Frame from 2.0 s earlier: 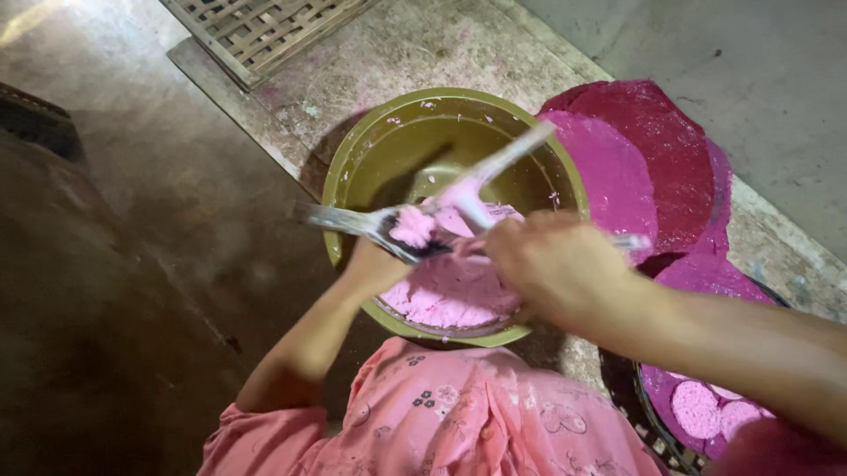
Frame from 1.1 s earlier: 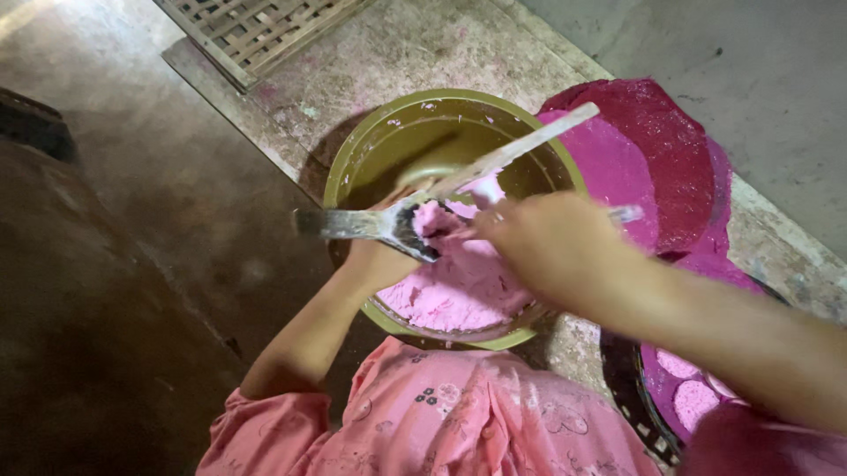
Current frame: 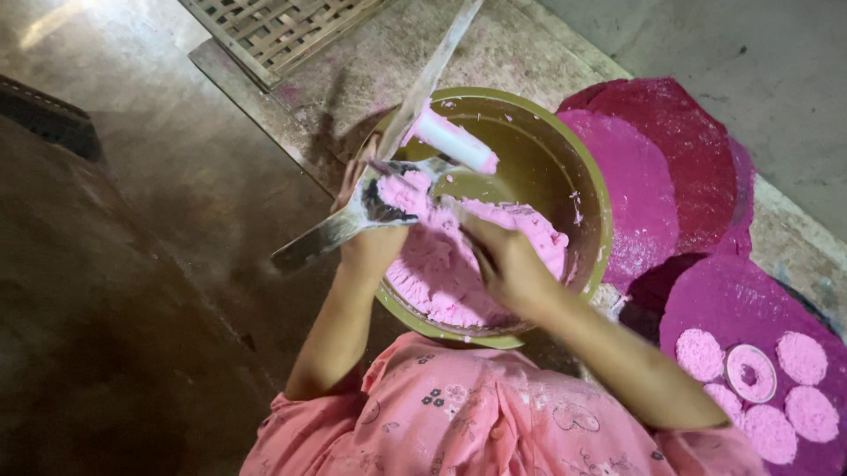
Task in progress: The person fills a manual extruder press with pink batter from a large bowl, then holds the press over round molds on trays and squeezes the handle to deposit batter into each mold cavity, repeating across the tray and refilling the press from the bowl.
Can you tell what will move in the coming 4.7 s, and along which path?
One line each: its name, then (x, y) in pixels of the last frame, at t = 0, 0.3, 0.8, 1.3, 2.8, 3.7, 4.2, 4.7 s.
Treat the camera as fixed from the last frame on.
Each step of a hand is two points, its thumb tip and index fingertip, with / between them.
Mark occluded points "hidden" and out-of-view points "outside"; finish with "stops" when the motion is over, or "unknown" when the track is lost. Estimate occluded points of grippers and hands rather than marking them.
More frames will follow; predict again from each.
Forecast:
metal extruder press: (397, 182) (397, 178) (357, 147) (625, 331) (803, 395) (821, 427) outside outside
metal knife: (437, 206) (462, 193) (458, 288) stops
white ring mold: (750, 373) (750, 373) (750, 373) (750, 373) (750, 373) (750, 373) (760, 387) (688, 376)
purple mat with pink dough rounds: (754, 364) (754, 364) (754, 364) (754, 364) (754, 364) (754, 364) (754, 364) (759, 396)
round woven bamboo tray: (679, 440) (679, 440) (679, 440) (679, 440) (679, 440) (679, 440) (679, 440) (721, 395)
left hand: (412, 185)/(386, 152) (420, 197)/(401, 159) (386, 179)/(380, 158) (580, 351)/(588, 308) (802, 278)/(836, 290) (682, 363)/(709, 333) (718, 410)/(741, 337) (670, 317)/(664, 263)
right hand: (469, 247)/(449, 211) (493, 234)/(483, 224) (465, 250)/(455, 203) (751, 401)/outside (834, 463)/outside outside/(792, 461) outside outside

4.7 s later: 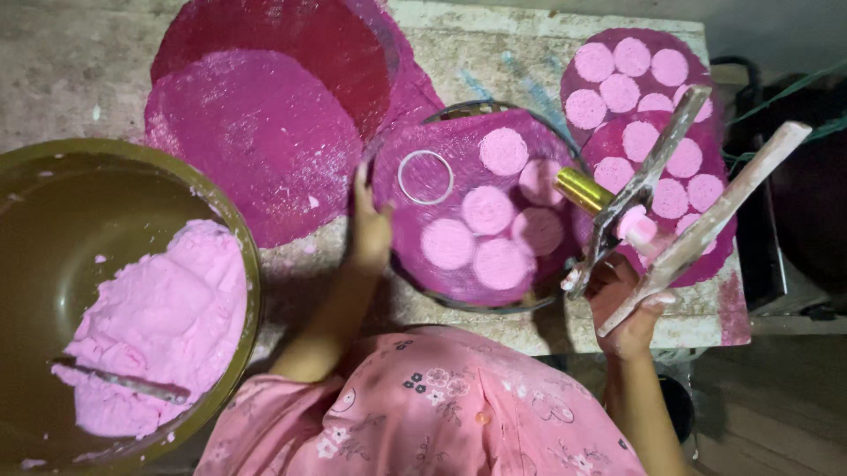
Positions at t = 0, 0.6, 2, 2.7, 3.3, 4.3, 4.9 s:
metal extruder press: (643, 230) (620, 224) (496, 235) (455, 211) (441, 201) (473, 187) (584, 205)
white ring mold: (425, 177) (425, 177) (425, 177) (425, 177) (425, 177) (425, 177) (429, 230)
round woven bamboo tray: (479, 218) (488, 200) stops
left hand: (397, 191)/(361, 145) (435, 149)/(412, 140) (386, 144)/(451, 133) (344, 133)/(363, 137) (336, 117)/(356, 125) (400, 145)/(408, 123) (438, 263)/(429, 189)
right hand: (670, 300)/(601, 254) (645, 288)/(586, 244) (565, 257)/(524, 274) (505, 228)/(513, 275) (486, 226)/(491, 255) (524, 235)/(499, 232) (617, 268)/(579, 227)

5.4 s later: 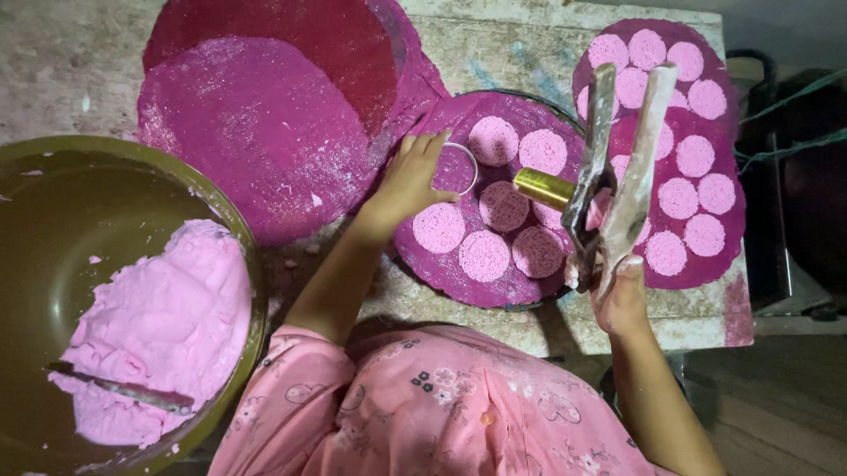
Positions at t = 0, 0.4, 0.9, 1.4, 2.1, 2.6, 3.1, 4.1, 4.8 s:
metal extruder press: (606, 201) (504, 180) (466, 153) (450, 138) (486, 160) (302, 463) (49, 374) outside (66, 345)
metal knife: (122, 387) (122, 387) (122, 387) (122, 387) (122, 387) (122, 387) (141, 384) (174, 377) (34, 378)
left hand: (464, 199)/(453, 117) (367, 63)/(443, 74) (334, 68)/(382, 94) (322, 40)/(370, 75) (469, 214)/(468, 182) (247, 464)/(257, 434) (142, 399)/(148, 383) outside (115, 340)/(72, 312)
right hand: (642, 263)/(591, 231) (554, 189)/(540, 221) (507, 163)/(519, 194) (491, 156)/(499, 170) (578, 251)/(620, 173) (393, 475)/(404, 420) (84, 248)/outside (230, 356)/(192, 350) (126, 325)/(109, 313)

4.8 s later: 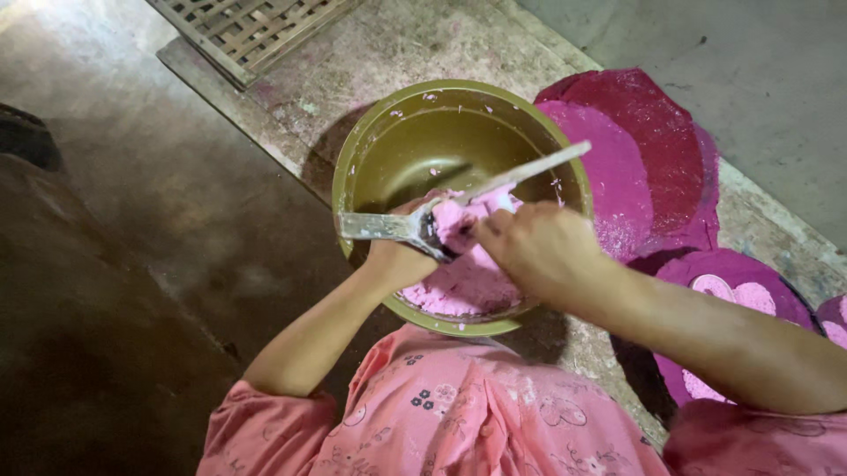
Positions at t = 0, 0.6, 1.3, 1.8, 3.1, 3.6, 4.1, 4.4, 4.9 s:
metal extruder press: (437, 222) (423, 209) (413, 211) (409, 206) (394, 153) (382, 180) (397, 133) (423, 142) (292, 121)
metal knife: (466, 231) (479, 230) (489, 221) (497, 189) (443, 215) (526, 130) (471, 160) (468, 169) (409, 195)
left hand: (464, 242)/(460, 208) (433, 225)/(425, 193) (426, 236)/(417, 189) (419, 218)/(406, 170) (400, 162)/(368, 105) (384, 228)/(393, 204) (425, 176)/(426, 178) (446, 187)/(451, 179) (341, 160)/(343, 151)
right hand: (511, 242)/(497, 227) (534, 248)/(508, 221) (581, 243)/(565, 228) (589, 231)/(580, 206) (469, 253)/(460, 222) (570, 168)/(561, 138) (480, 197)/(482, 170) (466, 193)/(471, 161) (442, 236)/(426, 211)

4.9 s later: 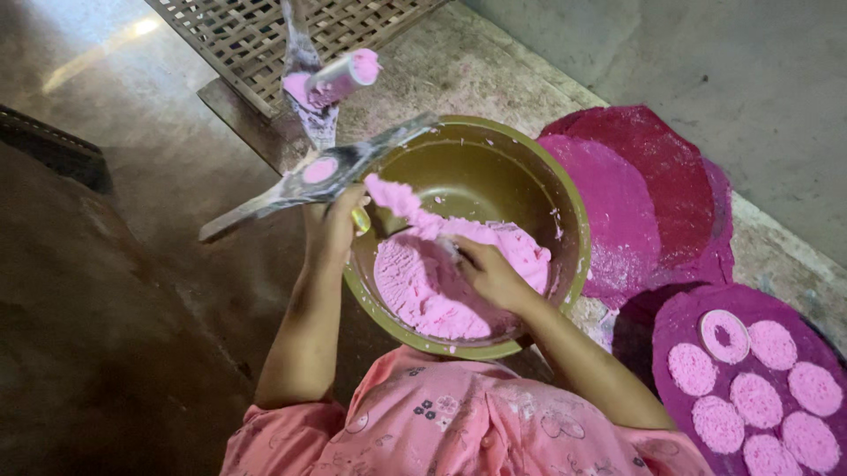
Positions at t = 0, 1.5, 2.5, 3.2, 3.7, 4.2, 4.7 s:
metal extruder press: (320, 152) (773, 417) (743, 339) outside outside outside outside
metal knife: (421, 219) (431, 273) stops
white ring mold: (724, 336) (724, 336) (724, 336) (684, 343) (691, 337) (682, 337) (677, 336)
left hand: (361, 187)/(363, 179) (739, 260)/outside (737, 216)/(780, 235) (656, 371)/(677, 366) (682, 342)/(686, 341) (651, 339)/(678, 332) (646, 360)/(681, 289)
right hand: (452, 259)/(438, 236) outside/(729, 460) (757, 397)/(715, 418) outside outside outside outside

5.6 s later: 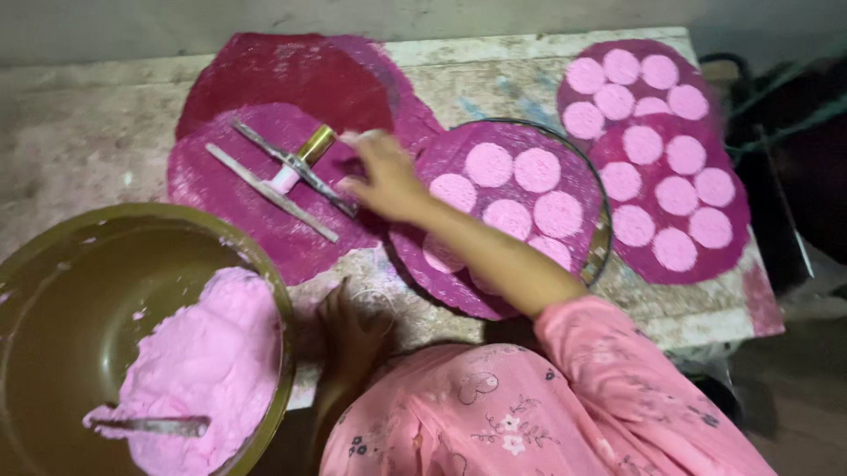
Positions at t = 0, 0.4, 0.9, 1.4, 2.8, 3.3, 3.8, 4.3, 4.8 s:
metal extruder press: (286, 177) (286, 177) (286, 177) (286, 177) (286, 177) (348, 110) (651, 174) stops
white ring mold: (392, 272) (367, 306) stops
purple mat with pink dough rounds: (500, 212) (503, 220) (496, 225) (590, 208) (681, 275) stops
left hand: (394, 312)/(350, 274) (416, 232)/(398, 196) (389, 215)/(386, 178) (451, 182)/(464, 126) (339, 283)/(316, 258) (369, 227)/(334, 197) (344, 222)/(347, 210) (232, 254)/(197, 250) (357, 178)/(337, 150)
right hand: (334, 182)/(338, 128) (563, 168)/(575, 154) (546, 161)/(558, 155) (645, 177)/(642, 166) (283, 230)/(285, 126) (379, 169)/(358, 134) (652, 265)/(637, 217) (648, 267)/(634, 208) (643, 279)/(631, 209)

